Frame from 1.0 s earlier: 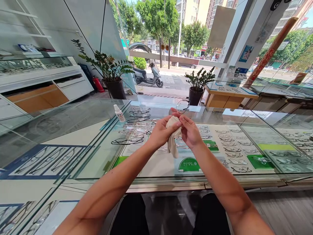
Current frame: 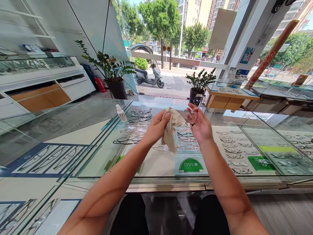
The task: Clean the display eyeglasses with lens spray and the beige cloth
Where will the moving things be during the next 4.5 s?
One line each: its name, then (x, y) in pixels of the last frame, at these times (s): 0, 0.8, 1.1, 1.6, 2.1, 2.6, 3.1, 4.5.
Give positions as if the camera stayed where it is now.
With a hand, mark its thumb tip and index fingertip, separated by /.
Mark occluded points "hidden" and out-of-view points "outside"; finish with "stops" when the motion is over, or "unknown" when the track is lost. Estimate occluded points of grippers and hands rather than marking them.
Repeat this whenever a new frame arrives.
beige cleaning cloth: (172, 127) (83, 141) (83, 139) (84, 135) stops
thin metal-rimmed eyeglasses: (194, 110) (186, 115) (174, 114) (179, 90) (182, 95) (168, 73) (169, 70) (174, 68)
left hand: (173, 113)/(174, 116) (108, 110)/(91, 114) (134, 109)/(128, 97) (171, 98)/(171, 65) (175, 100)/(176, 81) (158, 81)/(151, 62) (160, 81)/(146, 56) (166, 78)/(152, 59)
right hand: (198, 109)/(193, 111) (190, 113)/(186, 119) (180, 113)/(175, 121) (181, 86)/(182, 105) (183, 92)/(186, 110) (181, 91)/(190, 69) (184, 83)/(193, 68) (189, 81)/(199, 64)

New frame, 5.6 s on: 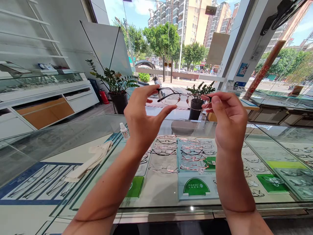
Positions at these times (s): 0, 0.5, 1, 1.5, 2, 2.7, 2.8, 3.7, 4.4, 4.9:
thin metal-rimmed eyeglasses: (183, 99) (184, 99) (182, 99) (182, 98) (181, 99) (186, 94) (185, 96) (170, 123) (163, 161) (163, 161)
left hand: (178, 109)/(162, 87) (178, 107)/(160, 87) (175, 106)/(157, 89) (173, 102)/(158, 90) (178, 104)/(152, 84) (173, 96)/(176, 106) (175, 96)/(181, 110) (145, 114)/(143, 114) (149, 143)/(148, 147) (162, 147)/(162, 144)
right hand: (213, 98)/(207, 93) (212, 97)/(207, 96) (211, 97)/(206, 100) (214, 96)/(209, 100) (206, 98)/(202, 100) (186, 108)/(185, 103) (185, 109)/(183, 106) (169, 130)/(172, 133) (165, 161)/(167, 162) (166, 163)/(167, 162)

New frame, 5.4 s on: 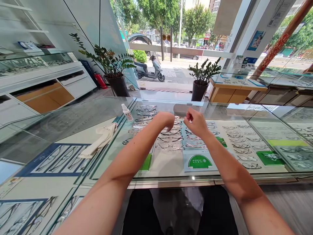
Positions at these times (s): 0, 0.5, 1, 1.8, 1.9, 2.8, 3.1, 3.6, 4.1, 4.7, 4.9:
black-framed eyeglasses: (170, 131) (172, 130) (178, 121) (179, 110) (179, 111) (179, 109) (182, 112) (183, 111) (178, 107) (172, 102) (176, 105)
left hand: (166, 133)/(170, 129) (174, 136)/(173, 128) (172, 121)/(173, 123) (181, 110)/(174, 112) (180, 110)/(175, 113) (180, 111)/(175, 112) (184, 114)/(179, 116) (187, 118)/(181, 115) (182, 113)/(177, 110) (177, 109)/(173, 107) (180, 112)/(175, 108)
right hand: (185, 118)/(189, 119) (192, 110)/(195, 115) (200, 106)/(204, 114) (186, 112)/(192, 112) (185, 112)/(189, 112) (195, 104)/(194, 106) (187, 108)/(200, 101) (187, 109)/(197, 101) (192, 110)/(198, 104) (192, 115)/(192, 107) (188, 111)/(184, 107)

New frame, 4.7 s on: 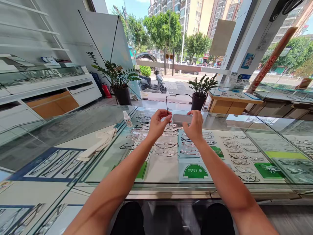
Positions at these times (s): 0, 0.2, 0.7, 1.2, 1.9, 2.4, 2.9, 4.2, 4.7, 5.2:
small white lens spray bottle: (128, 119) (128, 119) (128, 119) (128, 119) (126, 117) (119, 97) (157, 110) (164, 118) (121, 108) (127, 119)
black-framed eyeglasses: (168, 110) (171, 113) (176, 117) (182, 117) (183, 115) (183, 115) (183, 114) (183, 115) stops
left hand: (173, 116)/(169, 114) (175, 119)/(171, 116) (178, 124)/(173, 118) (159, 109)/(153, 105) (143, 112)/(135, 114) (142, 103)/(124, 92) (165, 114)/(163, 107) (169, 115)/(168, 121) (131, 108)/(128, 106) (134, 120)/(130, 119)
right hand: (187, 123)/(187, 115) (183, 119)/(179, 115) (177, 118)/(175, 119) (180, 117)/(178, 118) (182, 116)/(180, 117) (182, 115)/(180, 117) (182, 116)/(180, 117) (185, 114)/(183, 115) (189, 112)/(187, 113) (188, 112)/(185, 114)

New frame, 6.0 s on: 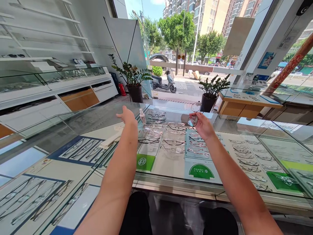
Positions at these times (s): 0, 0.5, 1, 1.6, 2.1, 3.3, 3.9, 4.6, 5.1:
beige cleaning cloth: (112, 137) (112, 137) (109, 124) (184, 118) (185, 123) (175, 118) (184, 126) (183, 130) (185, 131)
black-framed eyeglasses: (193, 116) (193, 116) (193, 116) (193, 112) (193, 114) (210, 110) (193, 114) (190, 114) (190, 115)
right hand: (197, 113)/(194, 115) (196, 113)/(194, 115) (196, 114)/(194, 115) (202, 114)/(200, 117) (199, 113)/(200, 116) (212, 106)/(211, 108) (193, 114)/(191, 116) (191, 116)/(189, 116) (191, 116)/(189, 118)

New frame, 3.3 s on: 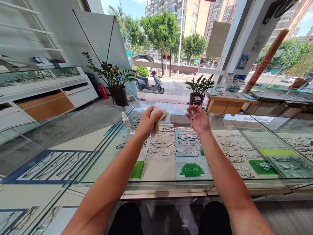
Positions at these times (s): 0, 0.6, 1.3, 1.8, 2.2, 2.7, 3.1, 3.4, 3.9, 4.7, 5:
beige cleaning cloth: (157, 120) (169, 127) (169, 131) (170, 133) (172, 133) (169, 136) (169, 129) (164, 126) (163, 122) (166, 131) (169, 131)
black-framed eyeglasses: (195, 109) (178, 115) (175, 115) (175, 116) (174, 116) (173, 116) (178, 115) (174, 116) (172, 116) (172, 115) (181, 112)
left hand: (164, 111)/(160, 113) (176, 123)/(170, 124) (176, 121)/(175, 125) (175, 123)/(175, 125) (179, 126)/(176, 127) (176, 119)/(175, 121) (170, 114)/(170, 124) (167, 117)/(165, 120) (165, 111)/(166, 110) (172, 118)/(172, 112) (176, 125)/(175, 125)
right hand: (196, 106)/(196, 107) (178, 115)/(177, 117) (176, 117)/(175, 117) (176, 116)/(174, 119) (176, 117)/(173, 119) (174, 119)/(172, 120) (179, 114)/(178, 116) (176, 116)/(174, 120) (176, 116)/(173, 120) (177, 117)/(174, 120) (184, 111)/(181, 114)

